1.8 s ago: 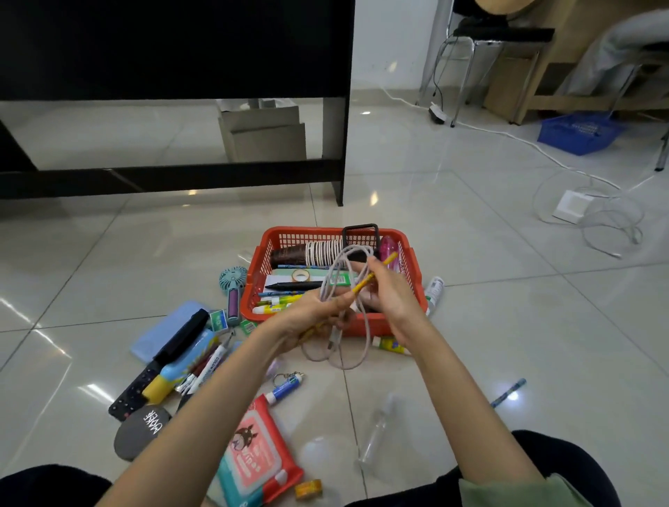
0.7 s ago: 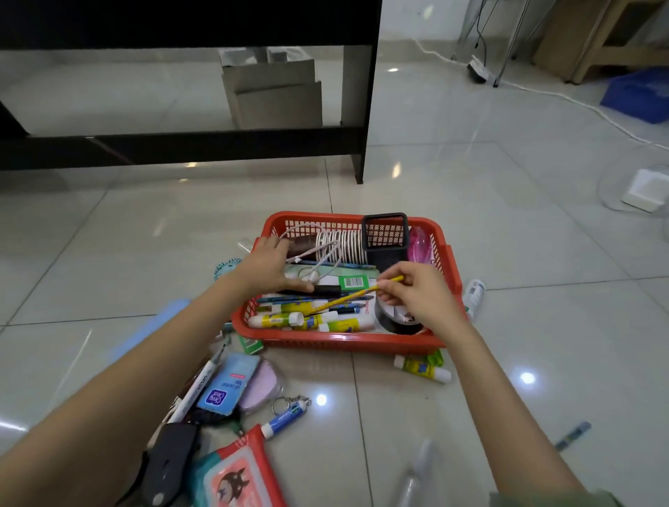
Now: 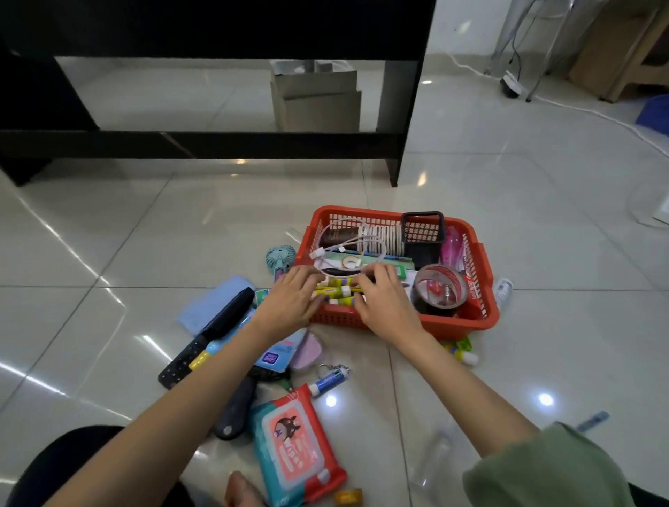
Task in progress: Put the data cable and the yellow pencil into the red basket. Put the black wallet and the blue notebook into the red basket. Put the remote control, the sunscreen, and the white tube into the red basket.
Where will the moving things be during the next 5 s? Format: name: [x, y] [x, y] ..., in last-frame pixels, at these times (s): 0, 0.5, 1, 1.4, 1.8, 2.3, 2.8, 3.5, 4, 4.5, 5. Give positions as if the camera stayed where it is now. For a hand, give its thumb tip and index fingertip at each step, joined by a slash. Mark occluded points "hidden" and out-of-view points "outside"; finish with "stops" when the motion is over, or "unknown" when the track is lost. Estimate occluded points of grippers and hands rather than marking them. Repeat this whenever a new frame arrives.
black rectangular wallet: [230, 314] [230, 312] [258, 276] [271, 288] [359, 244] [401, 230] [390, 259] [399, 257] stops
light blue notebook: [211, 306] [211, 306] [211, 306] [221, 300] [232, 278] [359, 283] [362, 292] stops
black remote control: [185, 361] [185, 361] [185, 361] [185, 361] [185, 361] [185, 361] [185, 361] [195, 325] [275, 306] [276, 327] [319, 332]
blue and yellow sunscreen tube: [214, 348] [214, 348] [214, 348] [214, 348] [214, 348] [214, 348] [214, 348] [214, 348] [227, 337] [266, 315] [311, 332]
slim white tube: [254, 350] [254, 350] [254, 350] [254, 350] [254, 350] [254, 350] [254, 350] [254, 350] [254, 350] [262, 342] [268, 335]
left hand: [324, 293]/[320, 277] [237, 324]/[211, 326] [262, 299]/[260, 291] [218, 324]/[187, 314] [226, 295]/[212, 296] [344, 274]/[363, 258] [283, 267]/[277, 255] [194, 323]/[193, 335] [226, 325]/[200, 320] [277, 338]/[265, 317] [275, 347]/[244, 333]
right hand: [356, 290]/[355, 277] [260, 321]/[261, 314] [249, 281]/[244, 284] [270, 291]/[267, 287] [375, 235]/[351, 238] [397, 241]/[423, 214] [394, 277]/[391, 235] [230, 358]/[250, 336] [267, 306]/[257, 304] [250, 320]/[253, 325] [288, 329]/[293, 333]

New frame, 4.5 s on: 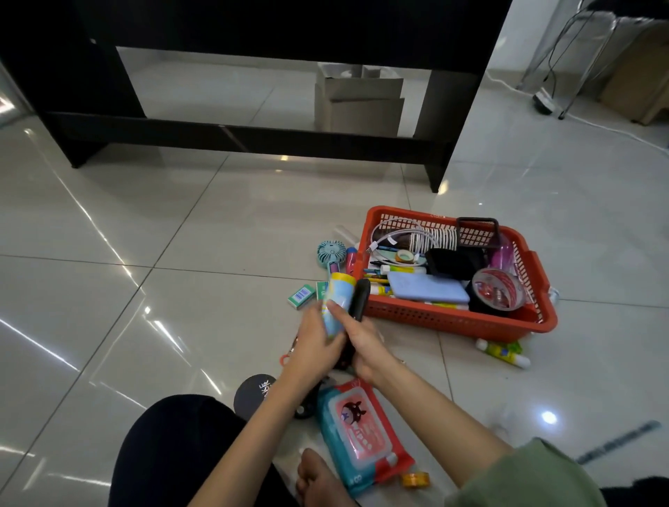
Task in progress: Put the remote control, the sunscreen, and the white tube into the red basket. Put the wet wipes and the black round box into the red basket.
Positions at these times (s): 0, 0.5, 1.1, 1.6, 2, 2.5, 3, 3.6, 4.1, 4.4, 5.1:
black remote control: [355, 314] [395, 322] [393, 325] [420, 273] [437, 240] [441, 228] [403, 240] [414, 246] stops
blue and yellow sunscreen tube: [338, 303] [380, 322] [384, 300] [427, 273] [423, 258] [430, 247] [405, 260] [402, 261] [419, 262] stops
slim white tube: [321, 330] [325, 325] [364, 269] [399, 289] [383, 229] hidden hidden [370, 263] [363, 263] stops
red and teal wet wipes pack: [362, 434] [362, 434] [362, 434] [362, 434] [362, 434] [362, 434] [362, 434] [362, 434] [362, 434] [359, 429] [388, 402]
round box with black lid: [257, 396] [257, 396] [257, 396] [257, 396] [257, 396] [257, 396] [257, 396] [257, 396] [257, 396] [262, 410] [369, 281]
left hand: [348, 325]/[333, 306] [331, 336]/[300, 322] [378, 263]/[389, 277] [418, 246]/[424, 265] [390, 228]/[388, 222] [410, 271]/[414, 263] [392, 268]/[372, 253] [384, 273]/[368, 253] [313, 385]/[271, 371] [278, 417]/[258, 378] [383, 292]/[358, 259]
right hand: [325, 307]/[323, 312] [357, 318]/[361, 323] [370, 292]/[359, 289] [408, 266]/[400, 269] [407, 262]/[413, 249] [415, 256]/[428, 230] [399, 273]/[413, 227] [413, 270]/[413, 239] [338, 382]/[362, 342] [366, 458]/[385, 421] [386, 409]/[384, 398]

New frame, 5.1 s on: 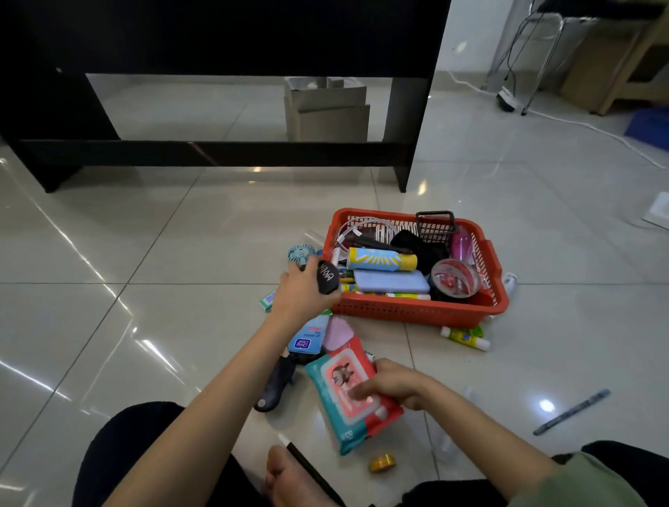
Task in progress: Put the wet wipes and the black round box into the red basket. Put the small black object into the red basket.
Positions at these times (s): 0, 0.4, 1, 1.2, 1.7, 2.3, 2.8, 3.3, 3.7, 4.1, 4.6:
red and teal wet wipes pack: [352, 392] [449, 287] [366, 223] stops
round box with black lid: [325, 278] [354, 262] [354, 264] [351, 265] stops
black computer mouse: [275, 385] hidden hidden hidden hidden hidden [288, 366] [339, 360] [379, 315] [407, 285] [417, 249]
dark green keychain figure: [322, 363] [322, 363] [322, 363] [322, 363] [322, 363] [322, 363] [322, 363] [388, 308] [396, 287] [406, 259] [421, 226]
small blue and white keychain tube: [355, 366] [355, 366] [355, 366] [355, 366] [355, 366] [345, 374] [373, 380] stops
left hand: [341, 288]/[318, 259] [365, 271]/[346, 248] [352, 310]/[343, 281] [352, 309]/[340, 283] [359, 278]/[343, 259] [310, 375]/[300, 341] [300, 359]/[273, 356] [343, 325]/[354, 337] [370, 283]/[377, 290] [386, 254]/[399, 262] [402, 262]/[401, 247]
right hand: [350, 398]/[348, 388] [450, 283]/[443, 278] [377, 236]/[364, 216] [376, 240]/[364, 225] [376, 250]/[365, 242] [370, 386]/[343, 361] [359, 354]/[370, 339] [349, 299]/[343, 299] [402, 252]/[364, 271] [400, 262]/[389, 261] [410, 225]/[420, 226]

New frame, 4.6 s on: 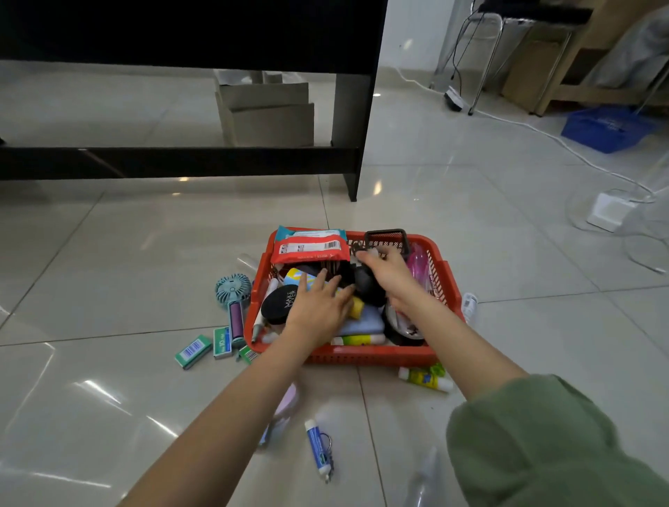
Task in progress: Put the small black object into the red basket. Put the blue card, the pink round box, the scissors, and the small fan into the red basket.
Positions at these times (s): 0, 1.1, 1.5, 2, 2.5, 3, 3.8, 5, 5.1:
black computer mouse: [367, 282] [373, 304] stops
dark green keychain figure: [370, 253] [386, 283] stops
small blue and white keychain tube: [318, 448] [318, 448] [314, 436] [325, 399] [379, 419] hidden hidden [440, 416] [429, 415]
blue card packet: [244, 397] [244, 397] [262, 389] [303, 418] [356, 432] [354, 445] [389, 420] [398, 435] [389, 436]
black pen with white cap: outside outside outside outside outside [285, 487] [402, 448] [414, 449] [403, 448]
pink round mirror box: [278, 398] [278, 398] [278, 398] [278, 398] [278, 398] [278, 398] [278, 398] [351, 387] [360, 398]
left hand: [350, 298]/[350, 277] [212, 375]/[204, 367] [272, 440]/[263, 395] [264, 439]/[282, 441] outside [291, 475]/[285, 479] outside [355, 397]/[349, 392] [360, 395]/[368, 409]
right hand: [357, 252]/[369, 250] [298, 351]/[306, 340] [325, 446]/[325, 433] [289, 415]/[292, 405] [350, 437]/[335, 426] [349, 421]/[339, 429] [390, 406]/[384, 400] [401, 410]/[396, 414] [392, 406]/[381, 410]

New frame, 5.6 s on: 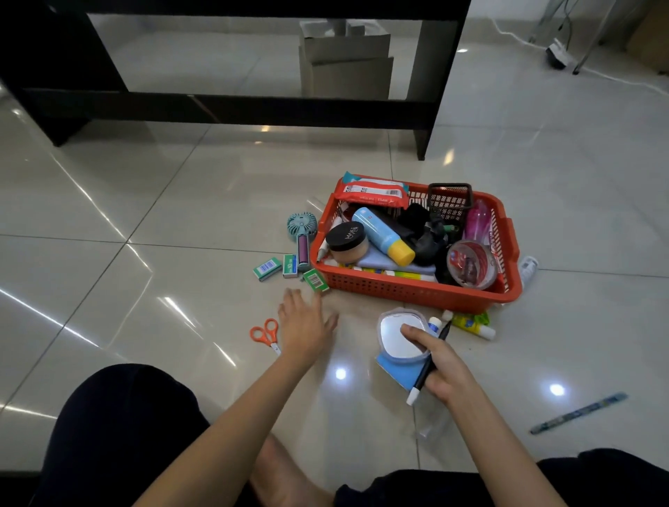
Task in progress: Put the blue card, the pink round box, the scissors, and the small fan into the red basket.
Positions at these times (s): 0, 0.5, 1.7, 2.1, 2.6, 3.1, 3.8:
small blue and white keychain tube: [433, 325] [405, 324] [346, 287] [365, 285] hidden hidden hidden
blue card packet: [402, 368] [371, 362] [319, 326] [341, 325] [359, 272] [425, 228] [427, 251]
black pen with white cap: [430, 363] [395, 355] [334, 320] [357, 322] [373, 288] [448, 223] hidden
pink round mirror box: [403, 335] [375, 333] [316, 296] [337, 294] [369, 236] [430, 196] [430, 231]
orange-handled scissors: [267, 335] [267, 335] [329, 303] [353, 303] [382, 249] [440, 197] [437, 232]
small teal handheld fan: [302, 234] [302, 234] [302, 234] [302, 231] [322, 190] [405, 200] [407, 212]
left hand: [334, 309]/[316, 294] [319, 319]/[296, 305] [299, 268]/[306, 257] [300, 248]/[290, 239] [326, 219]/[323, 219] [391, 217]/[384, 211] [419, 256]/[411, 216]
right hand: [396, 331]/[394, 332] [371, 331]/[371, 330] [311, 294]/[306, 294] [336, 292]/[331, 292] [374, 235]/[369, 233] [431, 190]/[432, 196] [447, 221]/[459, 194]

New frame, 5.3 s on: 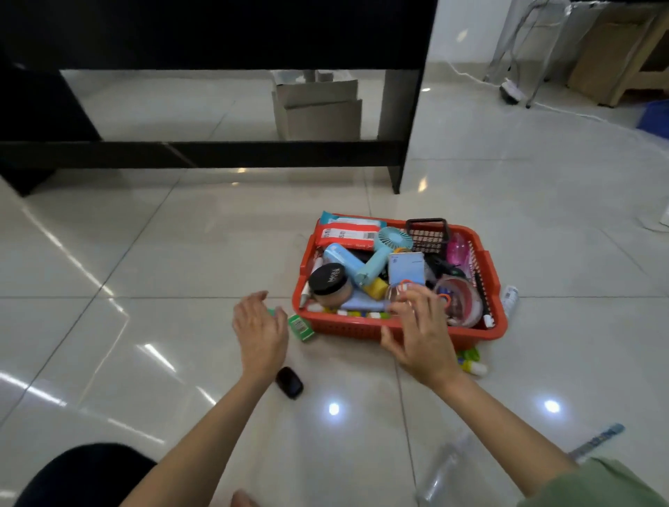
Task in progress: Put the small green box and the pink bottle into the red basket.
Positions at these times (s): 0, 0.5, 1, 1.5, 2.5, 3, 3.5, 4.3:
small green box: hidden [258, 311] [220, 308] [204, 313] hidden hidden hidden hidden
small green box: hidden [276, 320] [233, 319] [226, 319] [218, 303] hidden hidden hidden
small green box: [300, 327] [294, 319] [273, 298] hidden hidden hidden hidden hidden
pink bottle with blue cap: [300, 272] [300, 272] [300, 272] [300, 274] [230, 301] [221, 296] [341, 219] [366, 253]
small clear spray bottle: [299, 246] [299, 246] [299, 246] [299, 246] [291, 249] [229, 276] [354, 215] hidden
left hand: [278, 307]/[265, 298] [282, 319]/[265, 298] [234, 299]/[232, 301] [220, 297]/[213, 304] [238, 294]/[228, 296] [232, 276]/[229, 277] [358, 210]/[340, 201] [362, 232]/[350, 235]
right hand: [386, 322]/[394, 307] [283, 361]/[285, 346] [268, 298]/[273, 285] [281, 284]/[295, 270] [298, 265]/[310, 254] [244, 297]/[250, 301] [373, 225]/[386, 203] [369, 253]/[368, 225]

